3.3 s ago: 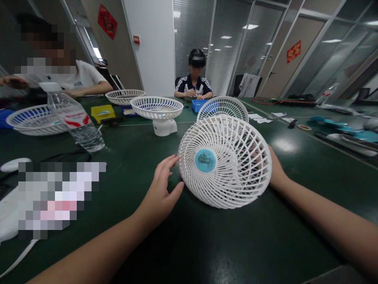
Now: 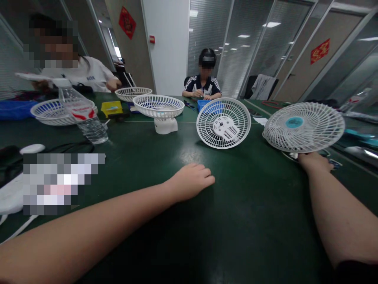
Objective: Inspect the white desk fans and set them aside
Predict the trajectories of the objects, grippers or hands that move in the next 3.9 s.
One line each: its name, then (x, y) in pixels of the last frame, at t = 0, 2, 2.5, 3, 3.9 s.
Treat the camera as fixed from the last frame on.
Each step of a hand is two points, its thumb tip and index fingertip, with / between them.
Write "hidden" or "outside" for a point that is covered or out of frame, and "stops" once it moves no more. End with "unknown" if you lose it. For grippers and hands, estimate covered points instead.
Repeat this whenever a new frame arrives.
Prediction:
white desk fan body with rear grille: (223, 125) (179, 160) (175, 162) (177, 173) (182, 164)
white spiral fan cover with blue center: hidden (300, 126) (289, 112) (262, 126) (198, 160)
left hand: (207, 182)/(210, 182) (190, 225)/(198, 202) (185, 237)/(200, 202) (184, 224)/(196, 206) (189, 240)/(192, 218)

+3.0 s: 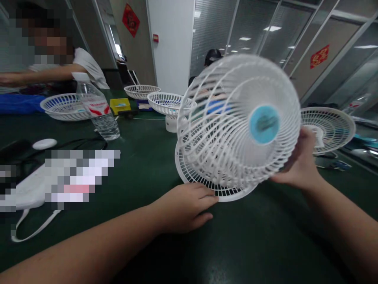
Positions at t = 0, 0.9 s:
white desk fan body with rear grille: (217, 167) (222, 160)
white spiral fan cover with blue center: (280, 127) (221, 157)
left hand: (210, 220)/(220, 203) (217, 235)/(215, 215)

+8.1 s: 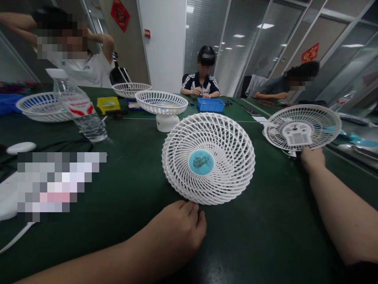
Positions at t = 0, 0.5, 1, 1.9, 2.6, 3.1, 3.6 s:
white desk fan body with rear grille: (300, 130) (255, 124) (246, 125) (224, 127) stops
white desk fan body with rear grille: (209, 162) (209, 161) (209, 162) (223, 168) (282, 143) (306, 133) (309, 133)
white spiral fan cover with blue center: (207, 159) (207, 159) (207, 159) (220, 165) (277, 138) (301, 126) (303, 126)
left hand: (202, 233)/(205, 217) (202, 233)/(204, 217) (202, 233)/(204, 217) (202, 233)/(204, 217) (207, 237)/(205, 216) (205, 228)/(202, 225) (227, 179)/(230, 162)
right hand: (300, 146)/(304, 145) (260, 140)/(260, 134) unknown

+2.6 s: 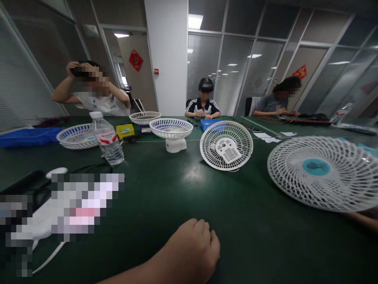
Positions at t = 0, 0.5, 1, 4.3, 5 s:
white desk fan body with rear grille: (226, 147) (226, 147) (226, 147) (226, 177) (226, 177)
white desk fan body with rear grille: (279, 161) (304, 148) (308, 148) (294, 148) (294, 148)
white spiral fan cover with blue center: (278, 154) (301, 141) (302, 141) (301, 141) (294, 134)
left hand: (220, 256)/(217, 235) (217, 246)/(214, 244) (234, 196)/(235, 179) (195, 211)/(200, 210) (197, 210)/(201, 210)

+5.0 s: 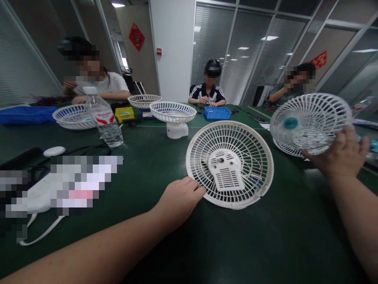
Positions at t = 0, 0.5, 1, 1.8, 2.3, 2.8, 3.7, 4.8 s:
white spiral fan cover with blue center: (309, 124) (254, 145) (257, 141) (257, 140) (258, 139) (260, 140) (254, 143) hidden
left hand: (197, 196)/(201, 196) (200, 199)/(202, 197) (201, 202)/(205, 198) stops
right hand: (306, 149)/(337, 130) (260, 158)/(275, 157) (263, 155)/(278, 158) (267, 150)/(278, 156) (266, 152)/(279, 156) (268, 153)/(281, 155) (266, 153)/(278, 151) unknown

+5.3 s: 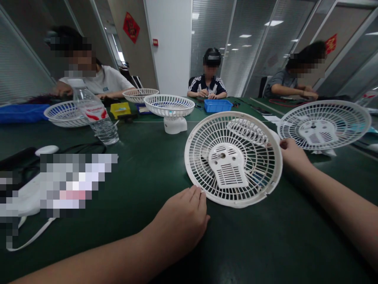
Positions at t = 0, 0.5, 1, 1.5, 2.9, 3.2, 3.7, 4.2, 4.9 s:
white spiral fan cover with blue center: (253, 133) (244, 140) (230, 152) (231, 152) stops

